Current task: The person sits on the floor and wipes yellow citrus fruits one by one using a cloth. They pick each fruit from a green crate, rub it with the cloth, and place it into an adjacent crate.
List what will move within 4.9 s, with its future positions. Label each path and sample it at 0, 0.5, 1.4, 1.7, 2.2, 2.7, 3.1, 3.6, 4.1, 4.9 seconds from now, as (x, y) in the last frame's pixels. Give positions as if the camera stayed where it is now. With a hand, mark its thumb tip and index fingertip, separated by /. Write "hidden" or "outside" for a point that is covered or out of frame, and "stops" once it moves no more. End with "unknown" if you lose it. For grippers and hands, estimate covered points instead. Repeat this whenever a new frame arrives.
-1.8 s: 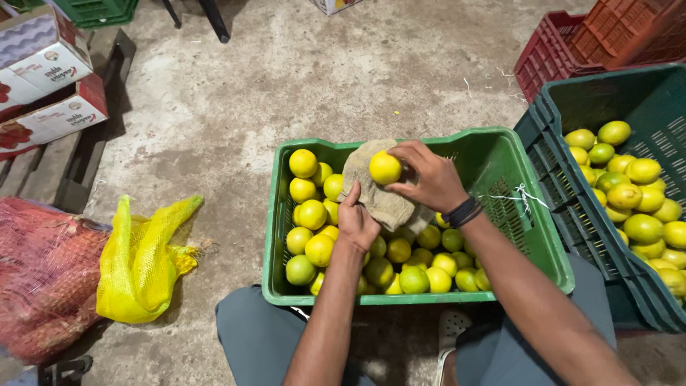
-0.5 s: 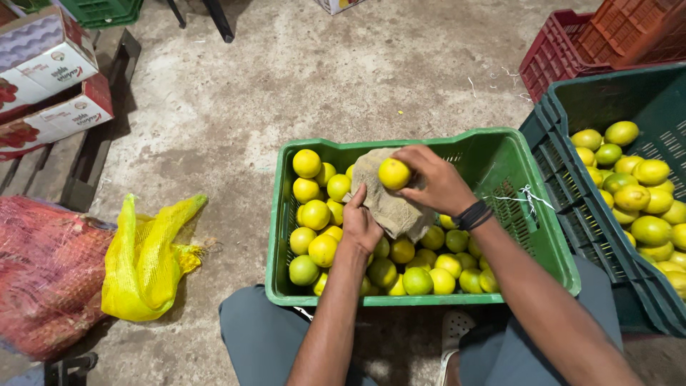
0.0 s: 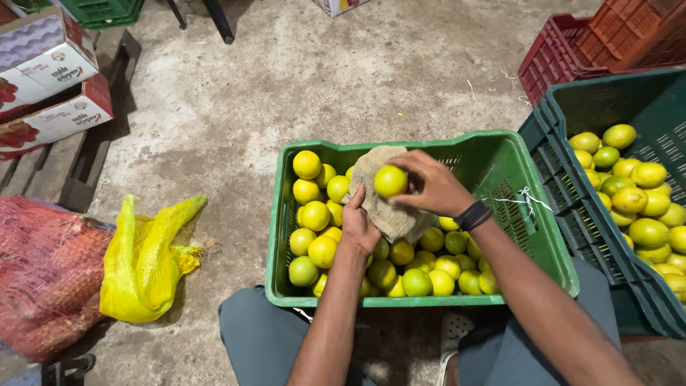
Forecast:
beige cloth: (388, 204) (384, 187) (384, 205) (383, 186) (385, 186) (392, 217) (392, 218) (386, 197) (373, 190) (376, 192)
yellow citrus fruit: (390, 181) (386, 198) (385, 179) (382, 203) (385, 204) (389, 203) (389, 203) (644, 123) hidden hidden
left hand: (362, 185)/(384, 174) (361, 186)/(382, 176) (358, 186)/(380, 176) (358, 187)/(379, 179) (360, 187)/(382, 181) (366, 190)/(388, 187) (366, 190)/(388, 187) (353, 189)/(370, 179) (340, 184)/(355, 172) (345, 185)/(357, 173)
right hand: (393, 205)/(390, 164) (390, 212)/(378, 183) (389, 200)/(378, 170) (384, 223)/(370, 186) (387, 221)/(379, 188) (394, 226)/(380, 191) (391, 223)/(385, 189) (605, 118)/(557, 95) (420, 233)/(419, 215) (418, 211)/(423, 194)

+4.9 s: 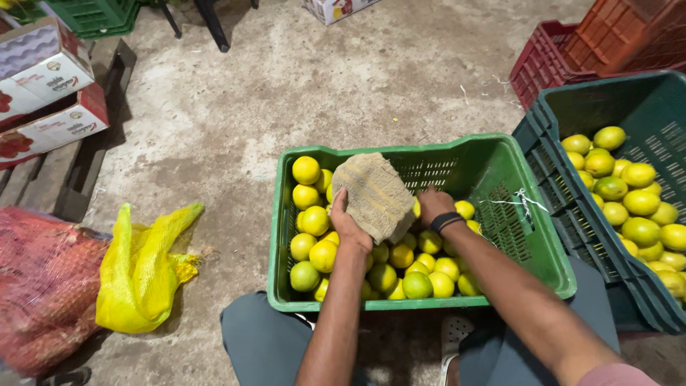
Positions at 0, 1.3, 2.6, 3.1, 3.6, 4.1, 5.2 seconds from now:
beige cloth: (374, 196) (371, 191) (369, 180) (374, 180) (370, 183) (363, 190) (373, 188)
yellow-green citrus fruit: hidden (379, 183) (374, 201) (381, 200) (382, 191) (379, 186) (389, 198)
left hand: (343, 189)/(354, 178) (348, 188)/(365, 174) (346, 189)/(367, 179) (351, 189)/(373, 178) (348, 189)/(367, 176) stops
right hand: (416, 214)/(420, 197) (387, 209)/(382, 168) (384, 214)/(369, 186) (383, 218)/(368, 186) (387, 203)/(378, 174) (388, 203)/(383, 169) (386, 219)/(380, 183)

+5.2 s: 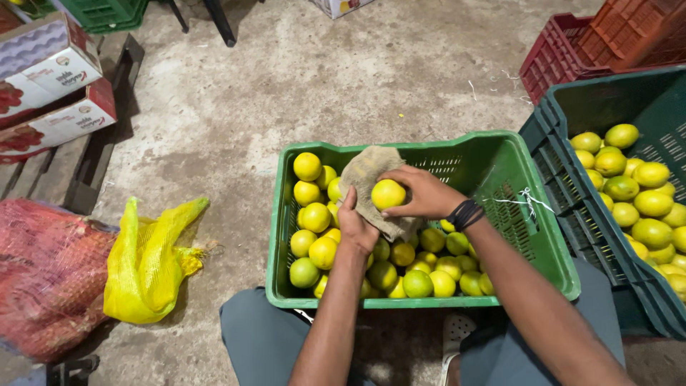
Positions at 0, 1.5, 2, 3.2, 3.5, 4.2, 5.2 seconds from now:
beige cloth: (373, 184) (375, 188) (379, 187) (376, 197) (377, 194) (368, 189) (361, 175)
yellow-green citrus fruit: (388, 195) (384, 194) (381, 194) (386, 177) (398, 175) (387, 169) (371, 186)
right hand: (384, 216)/(379, 180) (382, 214)/(379, 177) (390, 214)/(378, 176) (387, 196)/(383, 165) (400, 190)/(399, 161) (386, 188)/(390, 149) (376, 209)/(372, 169)

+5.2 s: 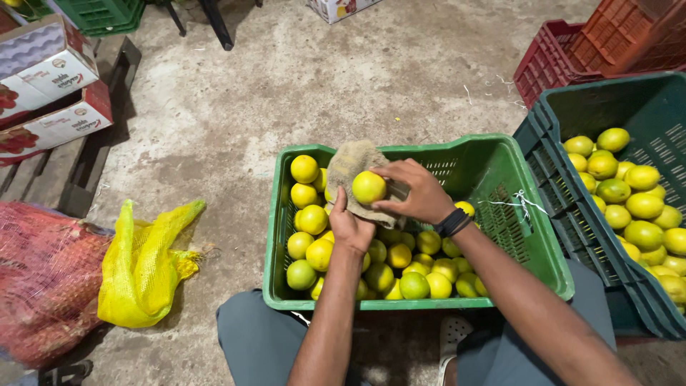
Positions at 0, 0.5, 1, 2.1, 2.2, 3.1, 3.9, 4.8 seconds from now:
beige cloth: (359, 177) (365, 176) (366, 189) (354, 180) (355, 181) (363, 184) stops
yellow-green citrus fruit: (369, 188) (369, 209) (386, 185) hidden hidden hidden hidden hidden
left hand: (339, 186)/(359, 172) (344, 185)/(374, 182) (345, 188)/(363, 175) (333, 186)/(340, 171) (333, 186)/(341, 172) (347, 185)/(363, 173) stops
right hand: (374, 210)/(370, 170) (387, 227)/(366, 191) (385, 202)/(384, 166) (395, 247)/(398, 234) (391, 253)/(395, 237) (381, 204)/(382, 175) (381, 197)/(374, 181) (374, 210)/(370, 183)

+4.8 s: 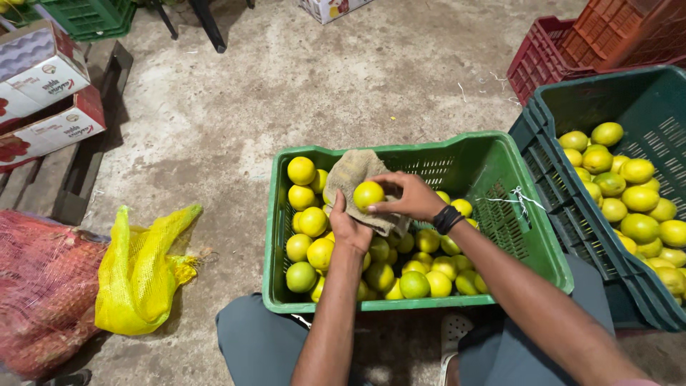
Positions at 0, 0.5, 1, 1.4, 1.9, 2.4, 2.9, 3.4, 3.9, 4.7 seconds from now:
deep yellow citrus fruit: (369, 196) (370, 189) (370, 191) (376, 187) (378, 182) (382, 177) (379, 175) (368, 188) (377, 179) (369, 198)
right hand: (372, 210)/(367, 183) (373, 203)/(371, 175) (372, 202)/(369, 178) (380, 199)/(379, 171) (381, 200)/(378, 165) (379, 193)/(382, 163) (383, 194)/(382, 162) (373, 208)/(369, 172) (379, 189)/(382, 163) (374, 212)/(374, 188)

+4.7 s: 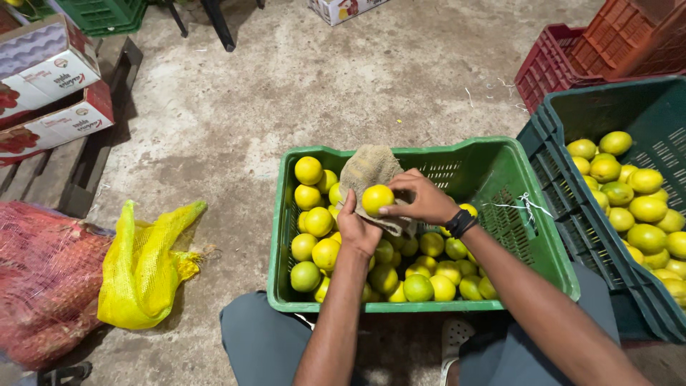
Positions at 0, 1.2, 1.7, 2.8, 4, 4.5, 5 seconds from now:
beige cloth: (373, 180) (374, 188) (375, 190) (373, 189) (371, 190) (376, 193) (376, 194)
deep yellow citrus fruit: (377, 199) (390, 189) (392, 189) (382, 184) (386, 179) stops
right hand: (382, 214)/(382, 190) (392, 208)/(383, 176) (393, 203)/(386, 170) (388, 199)/(386, 166) (387, 200)/(385, 165) (390, 204)/(393, 168) (383, 201)/(391, 170)

